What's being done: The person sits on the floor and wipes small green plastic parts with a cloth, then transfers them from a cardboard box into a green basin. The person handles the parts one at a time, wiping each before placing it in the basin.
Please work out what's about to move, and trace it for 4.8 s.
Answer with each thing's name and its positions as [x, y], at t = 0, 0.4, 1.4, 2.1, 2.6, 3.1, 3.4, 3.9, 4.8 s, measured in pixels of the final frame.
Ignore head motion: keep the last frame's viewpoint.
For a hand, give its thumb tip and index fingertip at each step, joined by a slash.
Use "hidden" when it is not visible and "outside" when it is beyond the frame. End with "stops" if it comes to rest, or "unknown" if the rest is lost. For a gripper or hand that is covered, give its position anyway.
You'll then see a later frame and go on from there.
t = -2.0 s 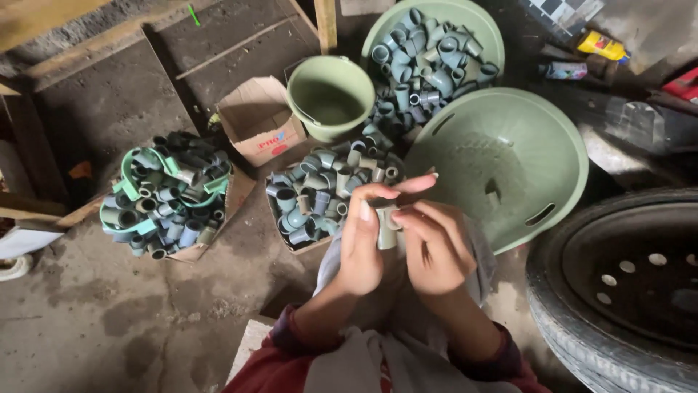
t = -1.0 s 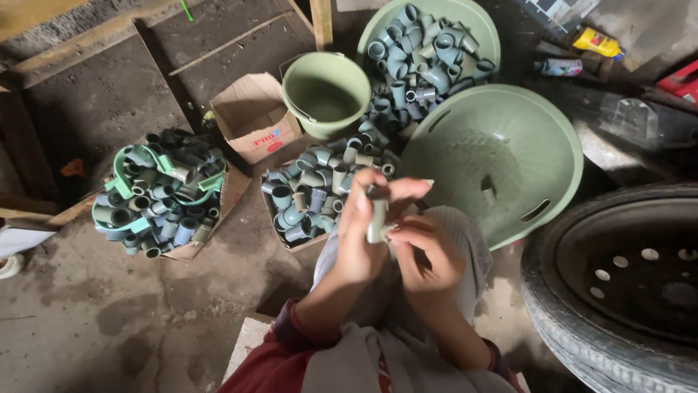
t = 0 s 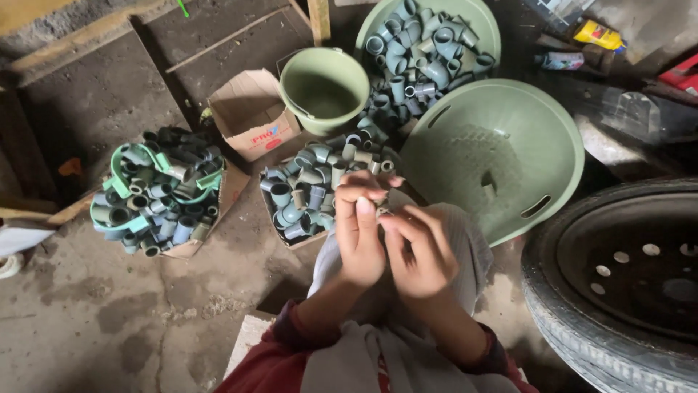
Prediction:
small gray-green pipe fitting: [382, 212] [385, 215] [376, 205] [387, 203] [373, 200] [369, 202] [382, 210] [380, 224] [404, 218]
gray wiping cloth: [386, 224] [395, 202] [386, 218] [386, 225] [376, 228] [391, 220] [437, 223] [410, 227] [403, 255]
left hand: [360, 201]/[383, 200] [363, 200]/[385, 201] [361, 167]/[388, 179] [364, 190]/[386, 191] [353, 180]/[369, 157] [344, 184]/[376, 155] [404, 239]/[395, 198] [394, 254]/[394, 202] [411, 242]/[416, 210]
right hand: [390, 218]/[383, 222] [401, 206]/[388, 212] [401, 217]/[380, 225] [400, 216]/[388, 225] [387, 220]/[374, 226] [395, 212]/[394, 213] [466, 211]/[475, 207] [411, 238]/[424, 234] [427, 225]/[431, 188]

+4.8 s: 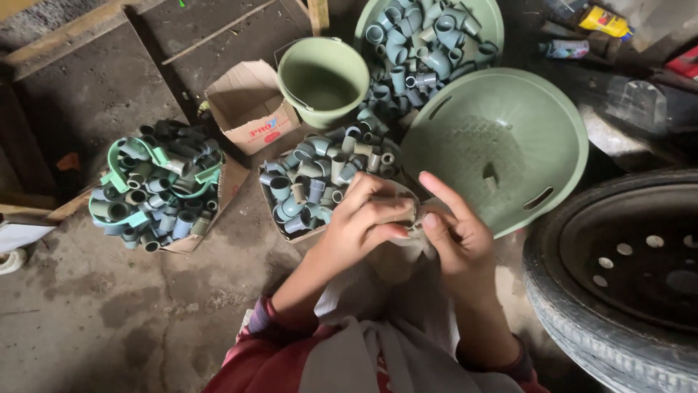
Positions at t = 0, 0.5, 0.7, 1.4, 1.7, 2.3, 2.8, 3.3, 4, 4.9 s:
small gray-green pipe fitting: [401, 210] [398, 197] [395, 194] [361, 214] [387, 236] [399, 229] [398, 228] [399, 209] [403, 207] [391, 215]
gray wiping cloth: [401, 248] [403, 243] [398, 240] [399, 231] [445, 215] [407, 207] [392, 253] [402, 245] [403, 243] [445, 207]
left hand: [409, 234]/[414, 201] [408, 222]/[387, 171] [402, 207]/[395, 179] [357, 234]/[371, 197] [381, 263]/[411, 207] [375, 204]/[387, 188] [395, 208]/[389, 217] [413, 213]/[400, 196] [414, 218]/[411, 195] [371, 211]/[392, 193]
right hand: [426, 217]/[430, 179] [436, 212]/[444, 169] [429, 214]/[453, 177] [438, 205]/[436, 178] [470, 212]/[499, 185] [410, 239]/[439, 189] [414, 231]/[432, 187] [424, 213]/[434, 173] [427, 208]/[438, 169] [459, 227]/[475, 199]

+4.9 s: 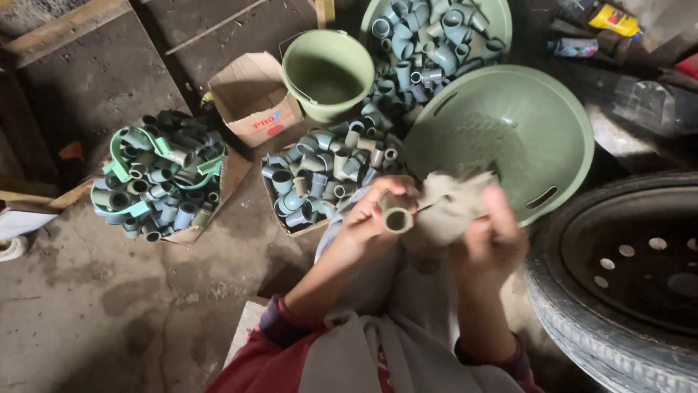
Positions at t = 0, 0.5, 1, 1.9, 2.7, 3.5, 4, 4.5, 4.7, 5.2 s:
small gray-green pipe fitting: [396, 214] [384, 191] [390, 198] [354, 180] [341, 127] hidden hidden hidden hidden hidden
small gray-green pipe fitting: [494, 178] [494, 178] [494, 178] [494, 178] [494, 178] [494, 178] [493, 189] [479, 156] [423, 184] [386, 248]
gray wiping cloth: [449, 207] [404, 192] [453, 215] [410, 263] [410, 263] [410, 263] [410, 263] [410, 263] [410, 263] [423, 281]
left hand: [375, 209]/[397, 192] [360, 187]/[377, 161] [369, 198]/[383, 173] [356, 186]/[344, 168] [328, 131]/[340, 119] [441, 147]/[451, 144] [487, 186]/[494, 178] [473, 155]/[481, 133] [427, 191]/[437, 167] [374, 248]/[379, 224]
right hand: [464, 227]/[480, 200] [410, 215]/[413, 183] [466, 212]/[482, 193] [444, 206]/[422, 204] [355, 135]/[354, 123] [476, 175]/[477, 169] [494, 189]/[502, 185] [497, 174]/[501, 158] [477, 225]/[480, 224] [447, 301]/[461, 307]

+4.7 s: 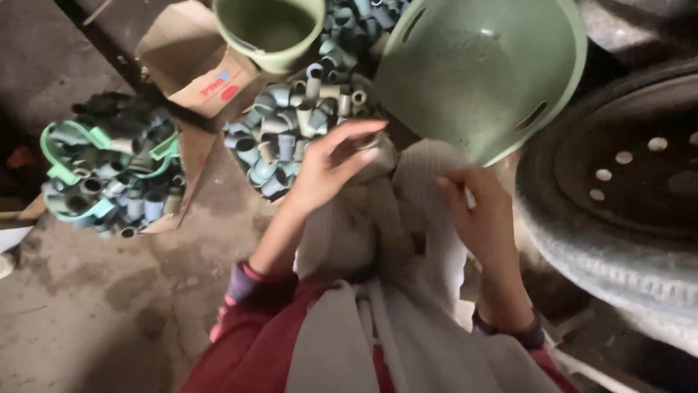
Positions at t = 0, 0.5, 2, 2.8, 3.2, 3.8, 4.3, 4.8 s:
small gray-green pipe fitting: [371, 146] [344, 224] [325, 147] [333, 157] [311, 144] [302, 180] [291, 190] [299, 203]
gray wiping cloth: [384, 224] [401, 238] [369, 163] [394, 148] [350, 161] [361, 164] [353, 169] [369, 192]
left hand: [376, 154]/[382, 125] [330, 226]/[333, 198] [291, 127]/[337, 132] [288, 138]/[330, 142] [267, 132]/[307, 130] [268, 170]/[299, 124] [241, 186]/[282, 152] [255, 194]/[287, 144]
right hand: [440, 180]/[444, 177] [421, 260]/[437, 263] [352, 177]/[339, 189] [390, 149]/[388, 129] [341, 174]/[322, 176] [345, 185]/[338, 169] [334, 207]/[333, 192] [355, 202]/[355, 186]

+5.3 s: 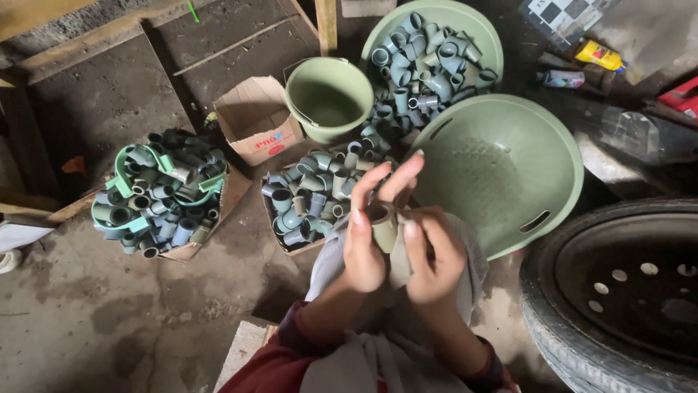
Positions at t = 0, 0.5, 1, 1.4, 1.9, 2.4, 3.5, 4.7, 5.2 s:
small gray-green pipe fitting: [383, 227] [381, 221] [378, 220] [381, 224] [388, 238] [405, 226] [407, 212] [405, 215] [403, 201]
gray wiping cloth: [400, 258] [400, 233] [402, 231] [382, 246] [401, 248] [478, 250] [433, 240] [425, 242] [422, 236]
left hand: [352, 213]/[385, 169] [358, 227]/[402, 193] [338, 192]/[379, 193] [355, 208]/[383, 184] [365, 208]/[416, 171] [440, 252]/[413, 179] [420, 230]/[412, 182] [411, 225]/[414, 201] [404, 209]/[398, 179]
right hand: [412, 221]/[399, 214] [391, 239]/[400, 227] [407, 226]/[409, 217] [383, 255]/[373, 251] [407, 246]/[406, 230] [543, 253]/[526, 240] [430, 229]/[439, 217] [439, 228]/[442, 199] [417, 234]/[458, 232]

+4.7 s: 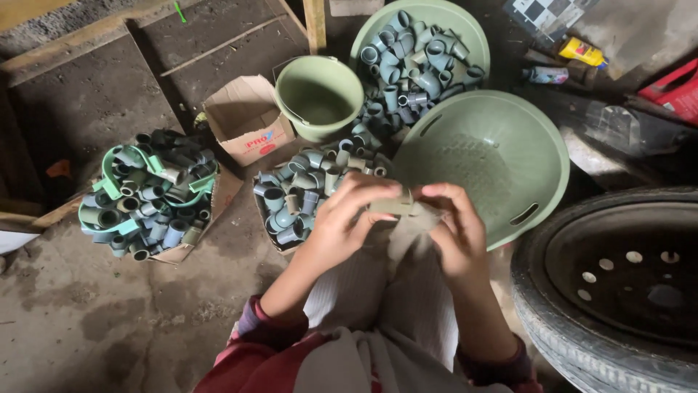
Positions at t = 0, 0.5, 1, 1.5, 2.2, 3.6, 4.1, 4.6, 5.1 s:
small gray-green pipe fitting: [390, 204] [389, 191] [407, 204] [379, 201] [378, 211] [400, 208] [398, 212] [399, 208] [385, 205]
gray wiping cloth: [412, 231] [409, 225] [410, 230] [429, 210] [419, 205] [411, 242] [410, 238] [427, 220] [411, 216]
left hand: [397, 214]/[399, 189] [390, 200]/[384, 170] [404, 207]/[414, 185] [343, 193]/[366, 164] [341, 194]/[360, 182] [391, 224]/[408, 217] [403, 224]/[392, 195] [402, 220]/[400, 205] [391, 215]/[379, 189]
right hand: [425, 217]/[427, 189] [403, 223]/[444, 220] [424, 217]/[446, 197] [455, 213]/[461, 193] [444, 188]/[429, 179] [421, 208]/[411, 216] [412, 222]/[424, 222] [459, 201]/[447, 221] [422, 217]/[418, 216]

